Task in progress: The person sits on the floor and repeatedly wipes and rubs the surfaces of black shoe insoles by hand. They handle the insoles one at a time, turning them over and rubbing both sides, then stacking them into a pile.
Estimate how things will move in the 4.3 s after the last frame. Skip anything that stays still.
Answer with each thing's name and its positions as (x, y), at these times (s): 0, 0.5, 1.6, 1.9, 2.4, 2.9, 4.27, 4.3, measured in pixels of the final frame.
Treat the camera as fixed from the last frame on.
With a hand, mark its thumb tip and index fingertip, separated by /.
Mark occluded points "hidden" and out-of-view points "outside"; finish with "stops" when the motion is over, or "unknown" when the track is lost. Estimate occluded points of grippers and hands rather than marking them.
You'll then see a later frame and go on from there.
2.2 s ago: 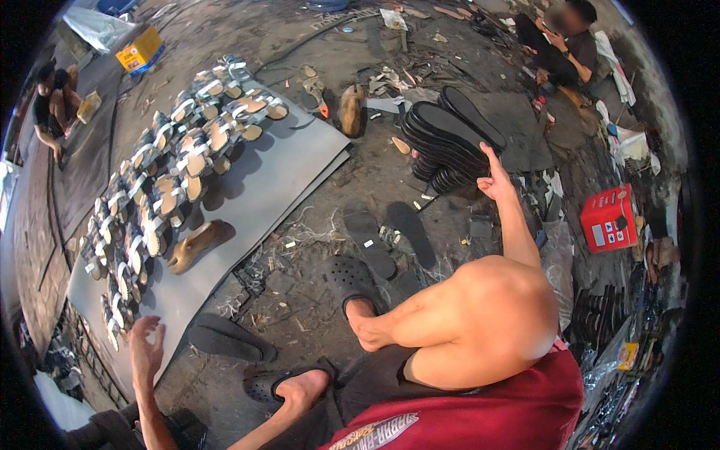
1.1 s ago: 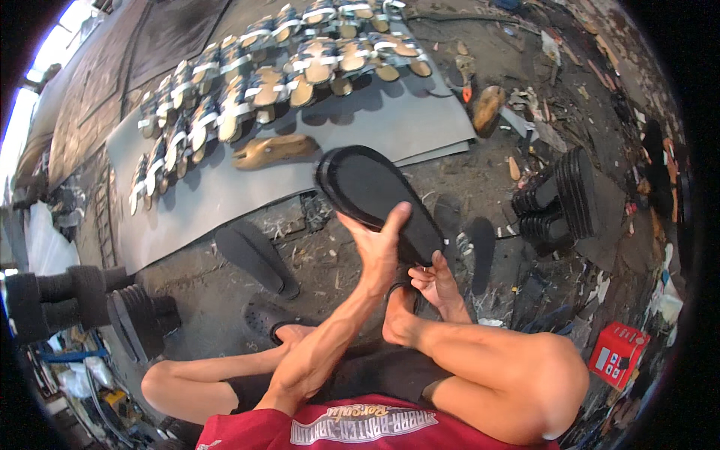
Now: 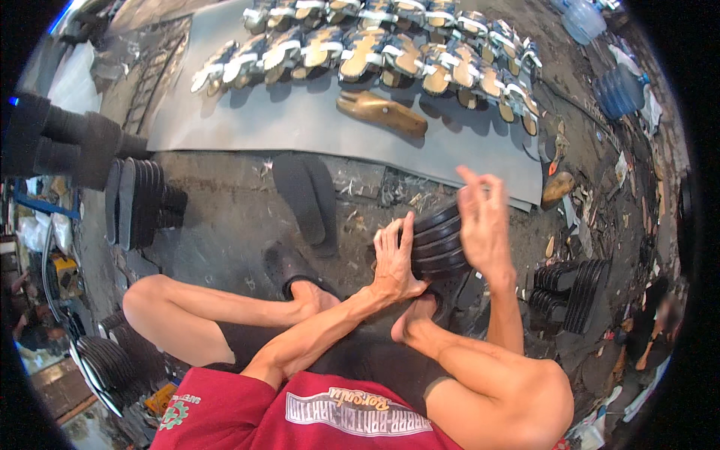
stack of black rubber soles: (439, 240) (411, 241) (423, 235) (413, 242) (429, 206) (425, 210) (416, 214) (416, 214)
flat black textured insole: (302, 200) (302, 200) (292, 190) (339, 137) (549, 219) (479, 219) (434, 202) (434, 202)
left hand: (428, 274)/(412, 212) (416, 271)/(402, 211) (423, 256)/(403, 213) (415, 265)/(406, 212) (441, 205)/(421, 194) (428, 206)/(392, 184) (376, 155)/(366, 138) (400, 164)/(392, 142)
right hand: (468, 190)/(470, 171) (440, 191)/(436, 180) (306, 217)/(310, 177) (363, 160)/(372, 141) (550, 224)/(537, 212) (491, 231)/(474, 228) (417, 224)/(460, 204) (417, 223)/(459, 204)

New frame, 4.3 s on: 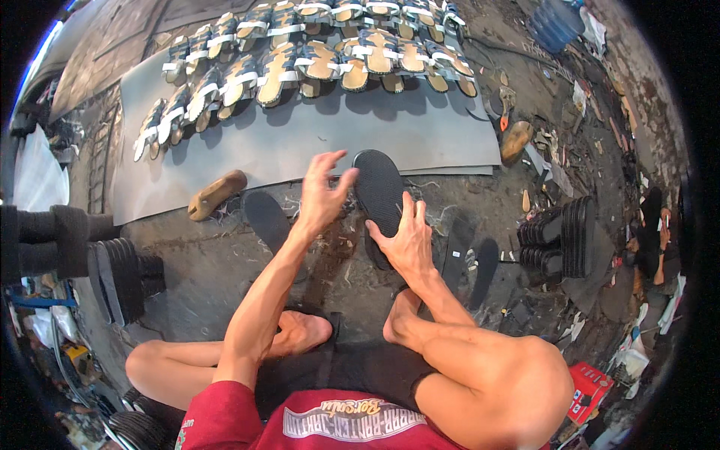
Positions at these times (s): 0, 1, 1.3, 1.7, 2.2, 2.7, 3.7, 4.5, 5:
left hand: (337, 170)/(325, 151) (367, 164)/(357, 143) (366, 163)/(357, 144) (364, 163)/(358, 144) (363, 170)/(355, 149) (364, 170)/(356, 149) (366, 177)/(378, 156) (410, 232)/(401, 206) (408, 227)/(398, 201)
right hand: (372, 222)/(409, 190) (387, 267)/(405, 230) (386, 267)/(405, 228) (384, 268)/(404, 229) (382, 275)/(403, 238) (384, 274)/(404, 238) (391, 266)/(405, 229) (397, 142)/(393, 155) (355, 170)/(359, 172)

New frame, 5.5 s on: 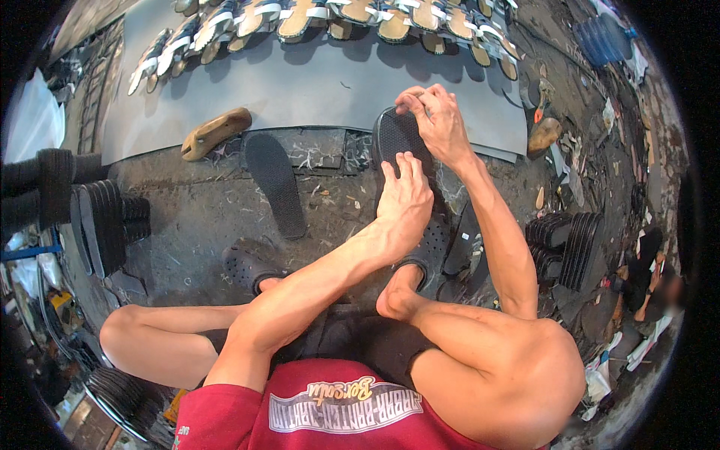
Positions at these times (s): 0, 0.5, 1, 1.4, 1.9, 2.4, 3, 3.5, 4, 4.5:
flat black textured insole: (401, 152) (403, 153) (401, 168) (397, 172) (402, 181) (402, 179) (403, 174) (431, 154) (401, 164) (401, 162)
black sole with glossy rim: hidden hidden hidden hidden hidden hidden hidden (393, 170) (303, 109) (303, 109)
thin marking pen: (401, 107) hidden hidden hidden (393, 240) (424, 241) hidden hidden hidden hidden
left hand: (416, 198)/(412, 170) (401, 208)/(409, 161) (411, 187)/(421, 154) (406, 180)/(415, 158) (408, 199)/(430, 145) (403, 199)/(428, 147) (410, 212)/(420, 151) (405, 225)/(378, 171) (393, 141)/(377, 106) (394, 141)/(381, 107)
right hand: (403, 97)/(399, 102) (443, 158)/(438, 155) (409, 223)/(407, 213) (396, 200)/(397, 190) (405, 260)/(403, 250) (429, 235)/(427, 234) (464, 185)/(453, 191) (420, 178)/(454, 166) (387, 198)/(428, 170) (385, 199)/(427, 168)

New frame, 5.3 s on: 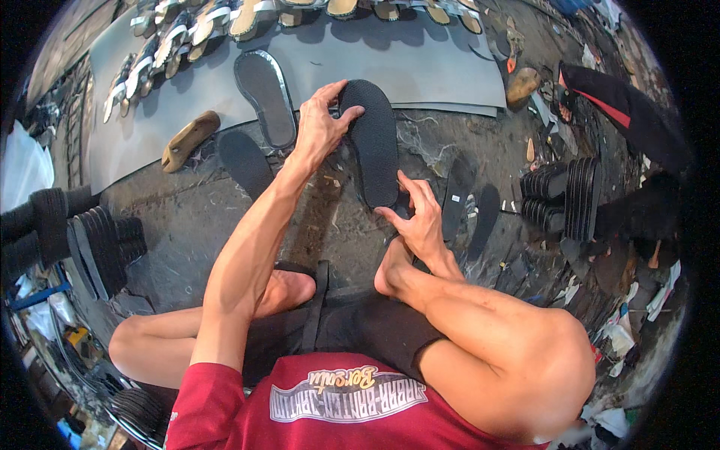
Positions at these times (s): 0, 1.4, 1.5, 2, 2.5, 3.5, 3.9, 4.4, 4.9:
flat black textured insole: (374, 144) (367, 131) (368, 131) (369, 122) (373, 129) (374, 142) (375, 145) (378, 146) (382, 134)
thin marking pen: hidden hidden hidden (359, 83) hidden hidden hidden (398, 205) hidden
left hand: (361, 109)/(344, 81) (393, 166)/(383, 135) (393, 167)/(384, 135) (388, 167)/(383, 131) (380, 173)/(384, 130) (384, 144)/(398, 105) (380, 168)/(398, 106) (378, 173)/(398, 105) (390, 191)/(365, 122)
right hand: (379, 213)/(400, 172) (344, 104)/(351, 113) (342, 105)/(348, 110) (360, 75)/(359, 81) (405, 121)/(402, 115) (372, 169)/(370, 160) (376, 204)/(377, 195) (407, 201)/(406, 198) (403, 154)/(412, 153)

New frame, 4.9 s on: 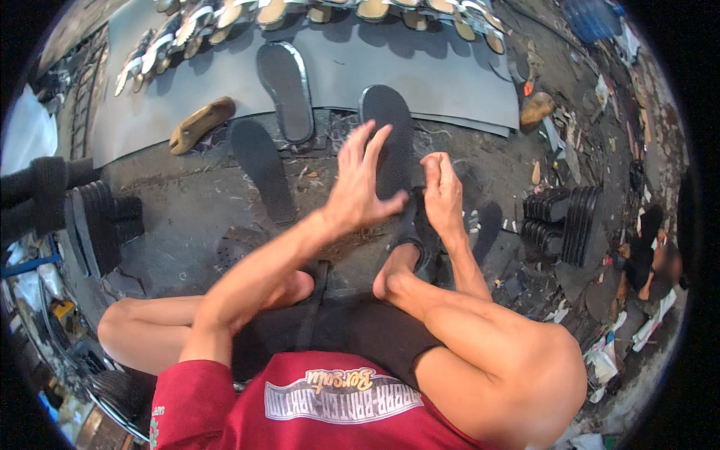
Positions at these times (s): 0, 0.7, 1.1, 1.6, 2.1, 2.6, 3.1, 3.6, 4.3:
flat black textured insole: (390, 141) (398, 131) (380, 138) (383, 146) (379, 148) (380, 148) (377, 128) (372, 136) (384, 143)
left hand: (393, 198)/(375, 128) (321, 126)/(287, 93) (370, 118)/(358, 89) (373, 115)/(363, 87) (371, 114)/(360, 87) (375, 116)/(374, 88) (394, 166)/(387, 134) (397, 168)/(393, 136) (389, 184)/(398, 132)
right hand: (409, 162)/(417, 162) (384, 168)/(422, 146) (367, 176)/(404, 149) (384, 181)/(409, 159) (379, 215)/(402, 180) (388, 211)/(407, 181) (402, 88)/(392, 99) (356, 104)/(358, 105) (406, 226)/(403, 219)

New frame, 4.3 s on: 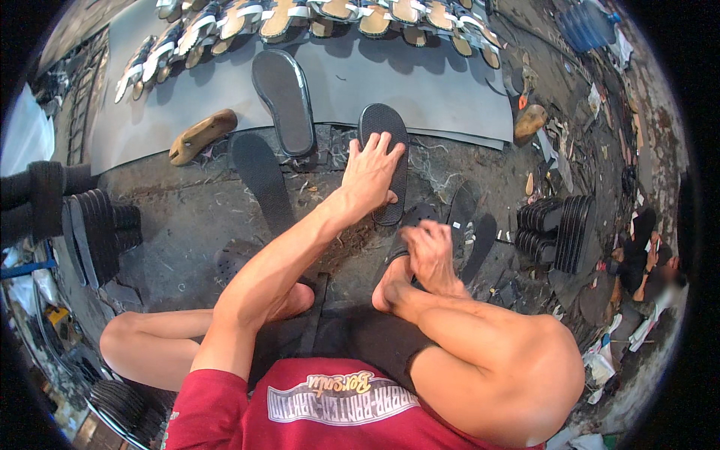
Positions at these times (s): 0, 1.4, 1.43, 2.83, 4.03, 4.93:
thin marking pen: hidden (390, 227) (394, 226) hidden (394, 205) (437, 153)
left hand: (390, 197)/(399, 147) (384, 196)/(407, 143) (384, 196)/(407, 143) (368, 136)/(360, 106) (375, 129)/(367, 103) (379, 184)/(382, 150)
right hand: (406, 239)/(404, 233) (406, 231)/(405, 227) (408, 225)/(405, 223) (370, 187)/(405, 165) (378, 226)/(400, 193) (446, 137)/(435, 145)

